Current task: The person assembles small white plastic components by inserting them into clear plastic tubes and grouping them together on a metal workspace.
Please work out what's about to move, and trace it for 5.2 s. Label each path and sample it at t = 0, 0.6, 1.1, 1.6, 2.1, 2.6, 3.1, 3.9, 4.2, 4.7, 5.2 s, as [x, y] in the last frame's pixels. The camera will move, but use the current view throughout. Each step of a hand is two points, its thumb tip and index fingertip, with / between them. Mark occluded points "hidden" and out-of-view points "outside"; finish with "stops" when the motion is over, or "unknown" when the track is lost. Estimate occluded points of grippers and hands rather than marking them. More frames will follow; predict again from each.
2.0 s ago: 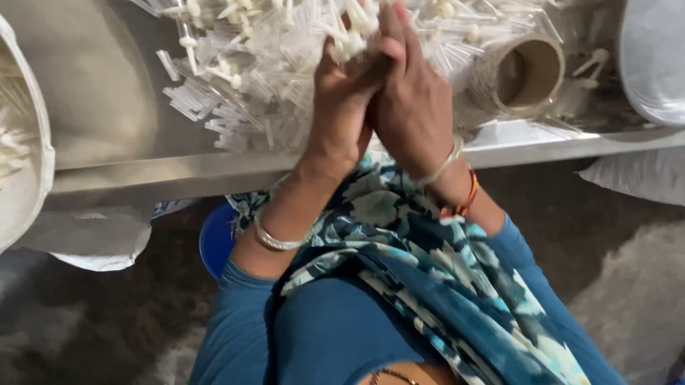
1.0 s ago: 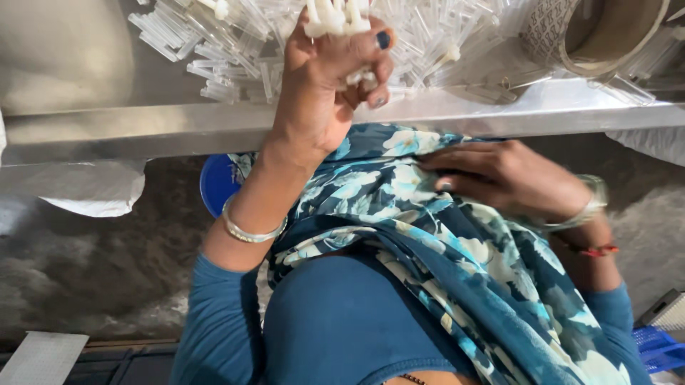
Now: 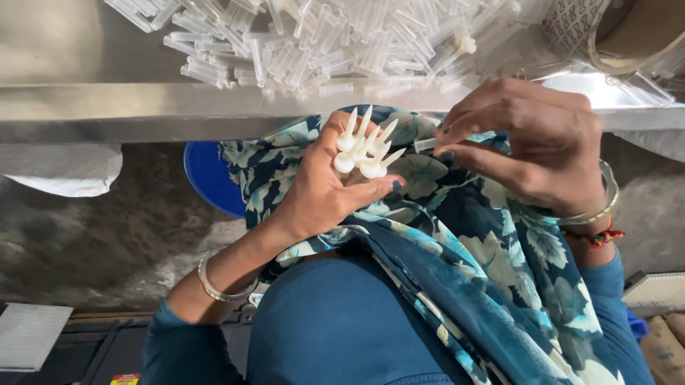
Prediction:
bunch of white plastic nozzles: [364, 150] [368, 158] [359, 154] [364, 162] [382, 175] [369, 166] [387, 182] [378, 167] [375, 167] [387, 186] [369, 163]
clear plastic tube: [426, 144] [400, 167] [393, 169] [397, 168] hidden hidden hidden hidden hidden hidden hidden
clear plastic tube: hidden hidden hidden [411, 133] [400, 163] [399, 149] [420, 175] [409, 152] [407, 150] hidden hidden
clear plastic tube: hidden hidden hidden hidden hidden hidden [399, 130] [386, 137] [385, 136] hidden hidden
left hand: [394, 184]/[376, 137] [394, 194]/[377, 150] [385, 189]/[371, 146] [388, 191]/[378, 140] [390, 195]/[381, 151] [390, 190]/[374, 146] [388, 205]/[382, 140] [390, 193]/[371, 97] [390, 191]/[365, 93] [382, 195]/[382, 107] [388, 189]/[358, 93]
right hand: [451, 148]/[453, 132] [422, 163]/[420, 153] [426, 74]/[426, 64] [441, 137]/[440, 121] [419, 164]/[442, 140] [436, 61]/[421, 43] [429, 143]/[427, 129] [410, 125]/[417, 100] [439, 64]/[443, 48] [405, 186]/[395, 171] [419, 50]/[427, 30]

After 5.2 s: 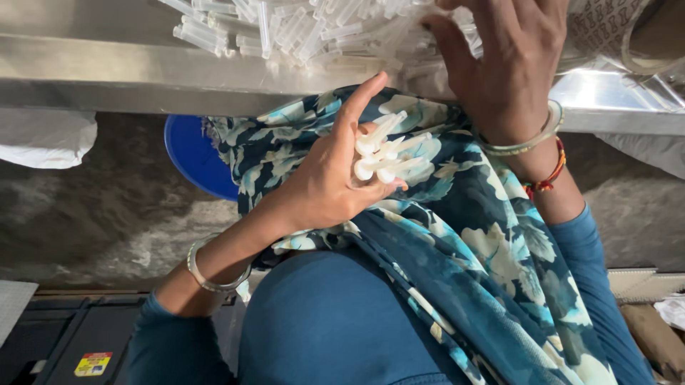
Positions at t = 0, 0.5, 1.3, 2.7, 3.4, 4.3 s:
bunch of white plastic nozzles: [381, 155] [385, 156] [391, 156] [366, 141] [382, 150] [369, 140]
clear plastic tube: hidden [421, 142] [416, 165] hidden hidden hidden
clear plastic tube: hidden hidden hidden hidden [416, 170] [396, 154]
left hand: [398, 184]/[377, 78] [401, 188]/[384, 75] [397, 183]/[385, 80] [390, 177]/[363, 79] [386, 178]/[368, 74] [378, 172]/[358, 72]
right hand: [445, 36]/[457, 13] [458, 153]/[450, 135] [470, 166]/[482, 155] [446, 57]/[435, 48] [458, 175]/[465, 171] [457, 55]/[454, 46]

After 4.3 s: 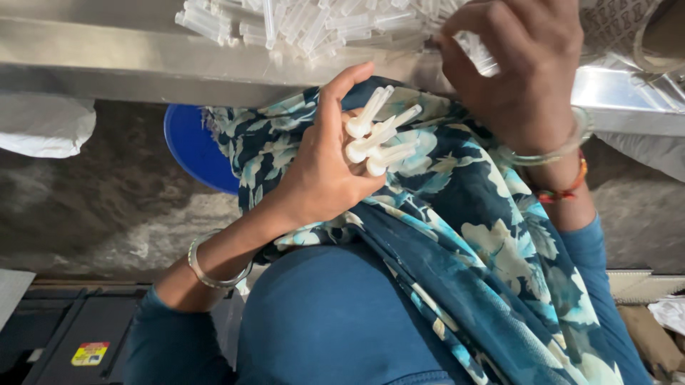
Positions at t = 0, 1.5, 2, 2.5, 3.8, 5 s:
bunch of white plastic nozzles: [374, 137] [391, 148] [391, 146] [385, 139] [387, 145] hidden
clear plastic tube: [400, 152] [417, 178] [415, 169] [409, 157] [412, 162] hidden
left hand: [381, 170]/[363, 68] [394, 176]/[379, 60] [391, 170]/[382, 62] [383, 171]/[375, 62] [389, 176]/[381, 60] [88, 74]/outside
right hand: [464, 52]/[462, 43] [439, 133]/[459, 125] [422, 138]/[443, 123] [492, 87]/[564, 51] [452, 148]/[478, 127] [517, 79]/[557, 57]

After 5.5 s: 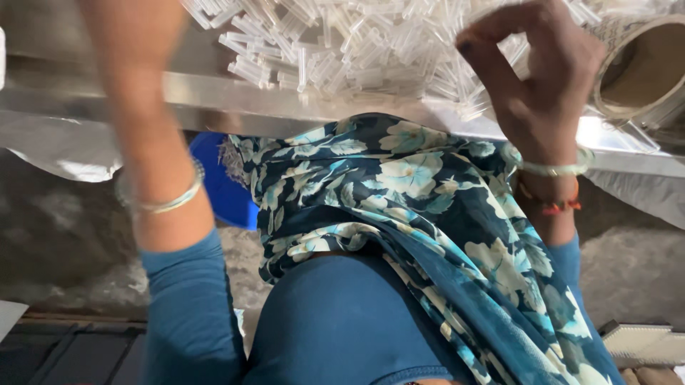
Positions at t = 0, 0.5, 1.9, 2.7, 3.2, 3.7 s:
right hand: [472, 44]/[492, 34] outside outside outside outside outside

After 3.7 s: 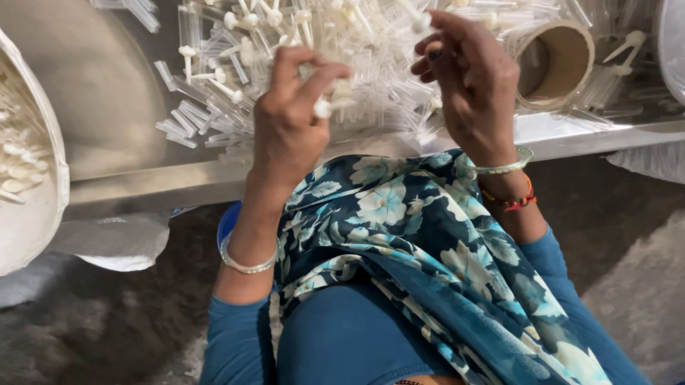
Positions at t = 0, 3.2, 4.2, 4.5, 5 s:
bunch of white plastic nozzles: [325, 106] hidden outside [296, 14] [299, 50]

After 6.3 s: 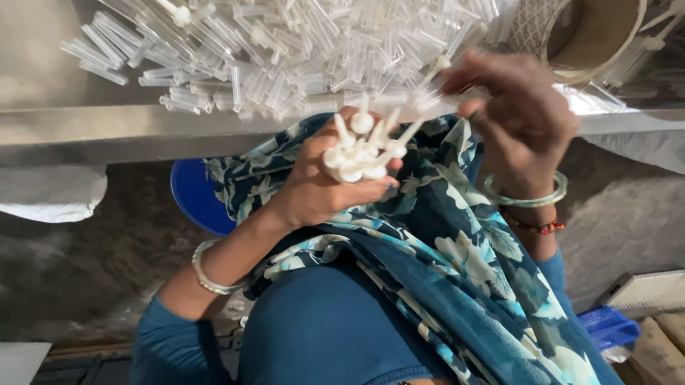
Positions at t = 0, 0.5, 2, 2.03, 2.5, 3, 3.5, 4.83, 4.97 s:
bunch of white plastic nozzles: [359, 150] [332, 168] [347, 178] [347, 179] [362, 197] [350, 183] [361, 185] [356, 179] [360, 182]
clear plastic tube: hidden hidden [407, 98] [407, 98] [387, 166] [375, 152] [384, 155] hidden hidden
left hand: [384, 189]/[390, 134] [362, 199]/[352, 151] [362, 209]/[360, 184] [362, 211]/[360, 185] [361, 214]/[362, 121] [366, 210]/[350, 113] [369, 209]/[358, 116] [365, 204]/[365, 133] [370, 207]/[368, 134]
right hand: [447, 113]/[455, 76] [415, 79]/[415, 62] [436, 95]/[422, 76] [432, 104]/[418, 86] [401, 173]/[392, 161] [398, 78]/[400, 66] [412, 147]/[414, 139] [418, 94]/[410, 86] [404, 135]/[395, 139]

